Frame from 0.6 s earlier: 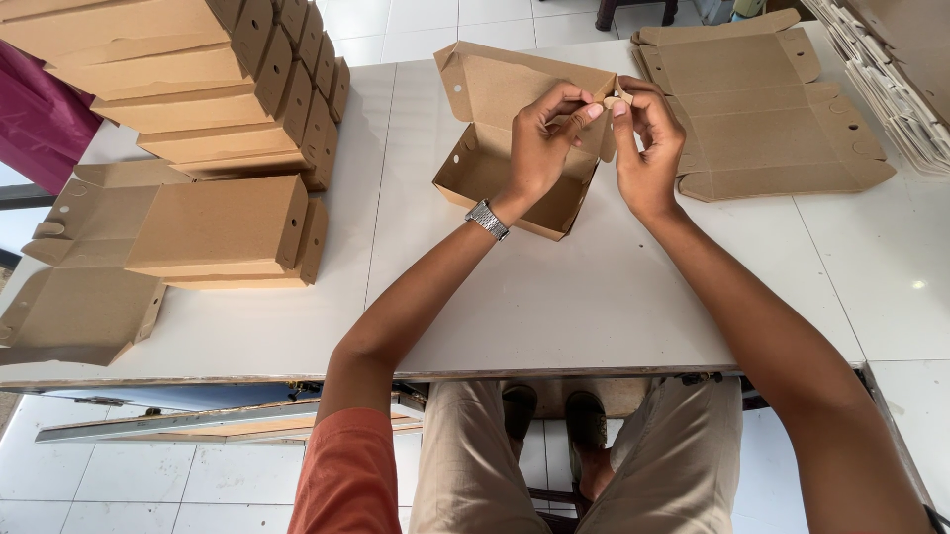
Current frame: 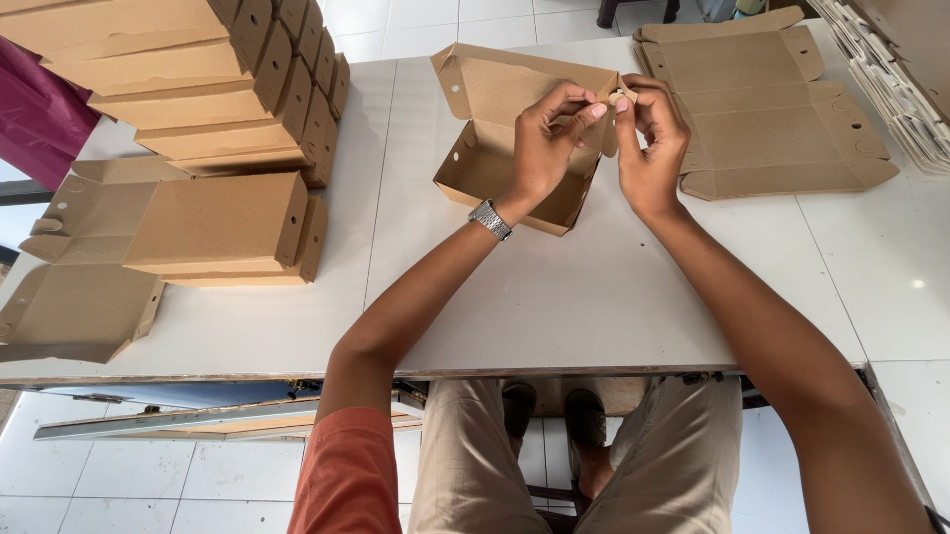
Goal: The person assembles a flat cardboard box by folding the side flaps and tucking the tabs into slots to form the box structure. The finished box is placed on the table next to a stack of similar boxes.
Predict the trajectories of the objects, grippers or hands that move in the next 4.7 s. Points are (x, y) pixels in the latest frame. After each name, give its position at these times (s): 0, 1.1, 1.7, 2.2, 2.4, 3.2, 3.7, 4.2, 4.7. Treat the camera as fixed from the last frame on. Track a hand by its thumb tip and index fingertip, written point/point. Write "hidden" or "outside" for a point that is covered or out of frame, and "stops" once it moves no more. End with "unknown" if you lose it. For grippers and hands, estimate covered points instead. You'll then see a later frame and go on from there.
brown cardboard box with hinged lid: (512, 136) (508, 140) (511, 138) (511, 139) (508, 139) (577, 74) (543, 81) (530, 93) (527, 89)
left hand: (601, 107)/(596, 109) (591, 105)/(593, 108) (599, 104)/(595, 101) (595, 107)/(591, 118) (604, 109)/(592, 111) (561, 140)/(602, 118) (612, 131)/(592, 76) (573, 161)/(564, 158) (580, 158)/(575, 157)
right hand: (623, 101)/(618, 108) (614, 100)/(618, 115) (605, 106)/(599, 108) (597, 108)/(618, 97) (594, 118)/(615, 73) (653, 74)/(721, 13) (611, 122)/(632, 90) (584, 158)/(583, 167) (594, 147)/(589, 145)

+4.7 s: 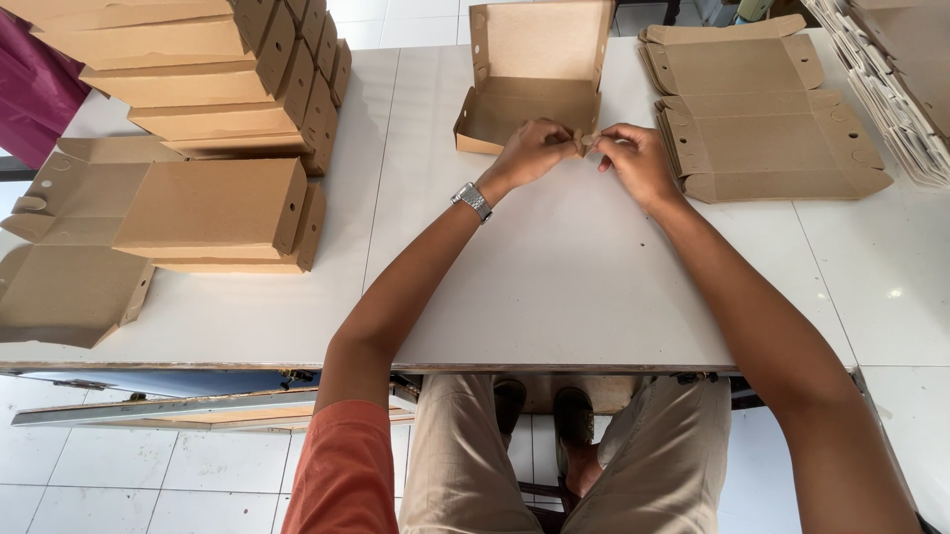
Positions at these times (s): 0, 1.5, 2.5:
brown cardboard box with hinged lid: (533, 82) (533, 83) (501, 121)
left hand: (582, 153)/(578, 151) (571, 137)/(573, 140) (589, 167)/(591, 162)
right hand: (597, 143)/(592, 141) (591, 144)/(587, 145) (597, 156)/(592, 164)

